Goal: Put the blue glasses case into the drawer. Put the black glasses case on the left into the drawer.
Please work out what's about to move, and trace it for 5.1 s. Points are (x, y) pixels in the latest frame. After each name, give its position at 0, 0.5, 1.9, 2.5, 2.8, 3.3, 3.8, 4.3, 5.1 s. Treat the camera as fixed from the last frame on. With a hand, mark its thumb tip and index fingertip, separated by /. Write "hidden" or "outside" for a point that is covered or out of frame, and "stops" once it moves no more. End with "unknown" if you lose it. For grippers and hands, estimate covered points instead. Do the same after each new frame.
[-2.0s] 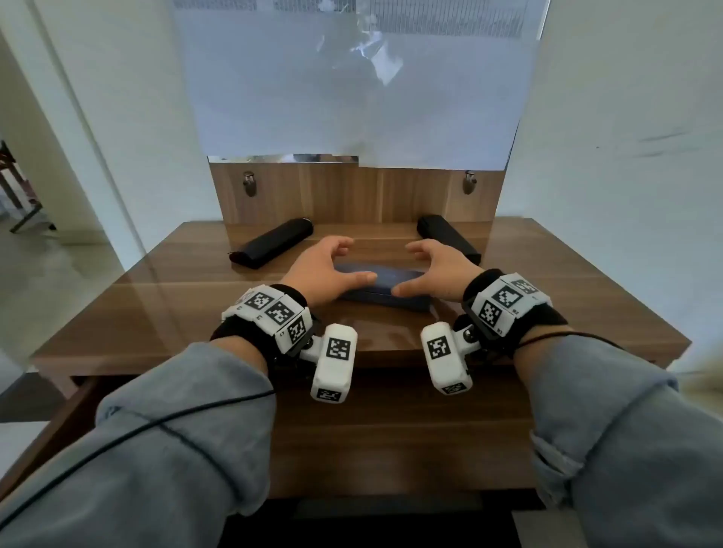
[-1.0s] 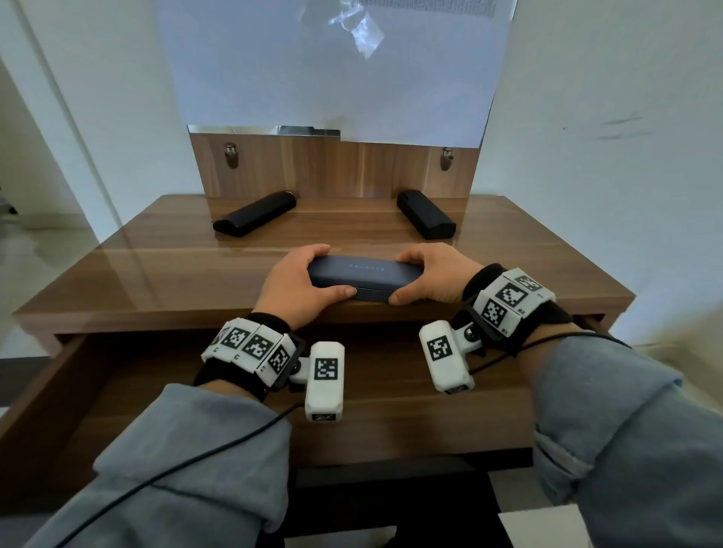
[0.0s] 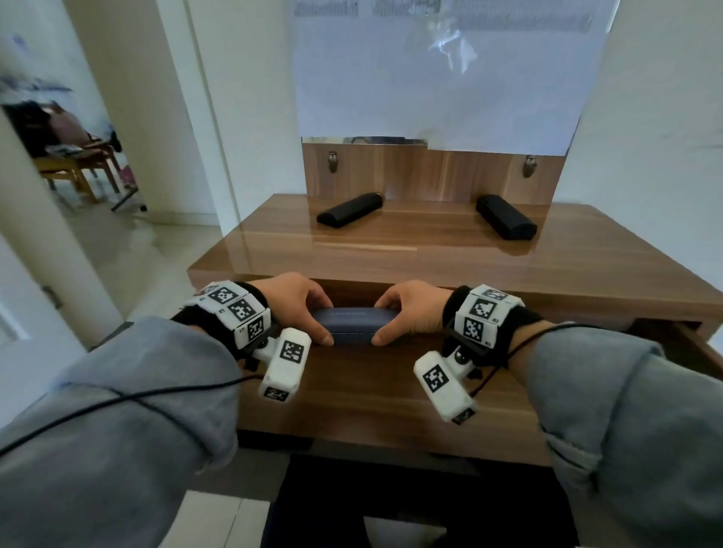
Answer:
blue glasses case: (354, 324) (312, 334) (294, 326) stops
black glasses case: (350, 209) (350, 209) (350, 209) (350, 209) (350, 209) (360, 208) (373, 231) (365, 250) (298, 340)
left hand: (333, 341)/(332, 306) (288, 350)/(291, 314) (348, 250)/(341, 247) (353, 203)/(330, 189) (361, 221)/(335, 207) (344, 222)/(329, 213) (348, 252)/(348, 216) (328, 272)/(342, 232) (249, 348)/(279, 318)
right hand: (370, 338)/(371, 310) (329, 352)/(331, 319) (355, 284)/(353, 262) (374, 208)/(378, 200) (373, 218)/(378, 207) (381, 219)/(388, 210) (386, 239)/(395, 207) (388, 268)/(382, 232) (321, 361)/(323, 325)

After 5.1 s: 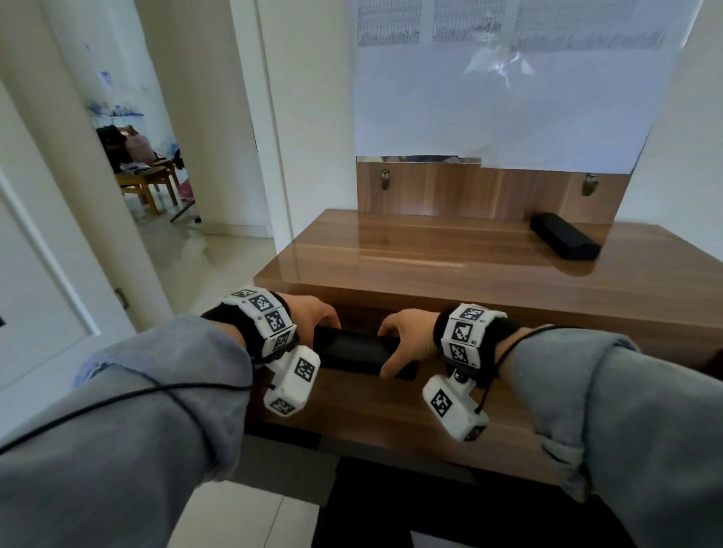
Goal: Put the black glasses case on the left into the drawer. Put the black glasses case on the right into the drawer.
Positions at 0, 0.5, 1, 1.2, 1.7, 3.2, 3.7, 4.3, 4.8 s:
black glasses case: (357, 350) (331, 366) (331, 362) (339, 366) (325, 361) stops
black glasses case: (564, 236) (564, 236) (564, 236) (564, 236) (564, 236) (512, 259) (480, 278) (422, 315) (361, 373)
left hand: (312, 355)/(337, 328) (298, 356)/(315, 331) (309, 358)/(307, 346) (325, 353)/(316, 343) (446, 268)/(443, 257) (504, 262)/(491, 221) (463, 284)/(461, 254) (396, 334)/(398, 307) (314, 367)/(326, 353)
right hand: (380, 372)/(379, 337) (339, 388)/(350, 356) (333, 380)/(349, 350) (339, 362)/(351, 333) (443, 272)/(453, 265) (556, 267)/(547, 253) (516, 290)/(504, 261) (458, 332)/(448, 308) (387, 384)/(377, 368)

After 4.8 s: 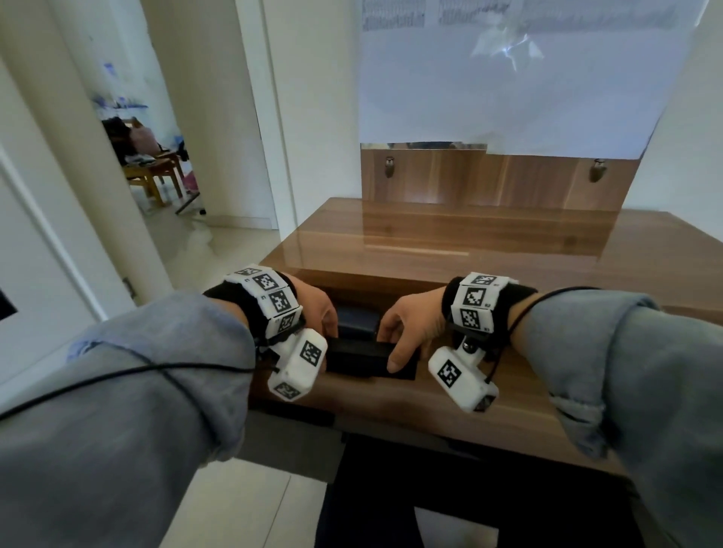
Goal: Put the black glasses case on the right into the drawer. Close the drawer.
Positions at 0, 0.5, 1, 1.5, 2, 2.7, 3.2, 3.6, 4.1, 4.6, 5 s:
black glasses case: (365, 357) (323, 367) (317, 376) (321, 375) (328, 375) hidden hidden hidden hidden hidden hidden
wooden drawer with black front: (474, 412) (474, 412) (474, 412) (474, 412) (474, 412) (474, 412) (452, 392) (444, 385) (448, 363) (460, 349) (459, 338)
left hand: (319, 349)/(331, 336) (285, 353)/(300, 342) (288, 348)/(292, 345) (296, 353)/(295, 347) (328, 337)/(325, 330) (392, 434)/(380, 406) (369, 433)/(368, 403) (382, 387)/(383, 366) (401, 346)/(412, 293) (407, 334)/(436, 264) (412, 315)/(436, 257)
right hand: (391, 366)/(381, 351) (338, 380)/(342, 358) (337, 392)/(339, 366) (341, 390)/(302, 364) (360, 377)/(332, 343) (411, 462)/(419, 434) (422, 450)/(423, 427) (423, 399)/(421, 371) (431, 348)/(427, 303) (459, 339)/(451, 266) (463, 320)/(453, 275)

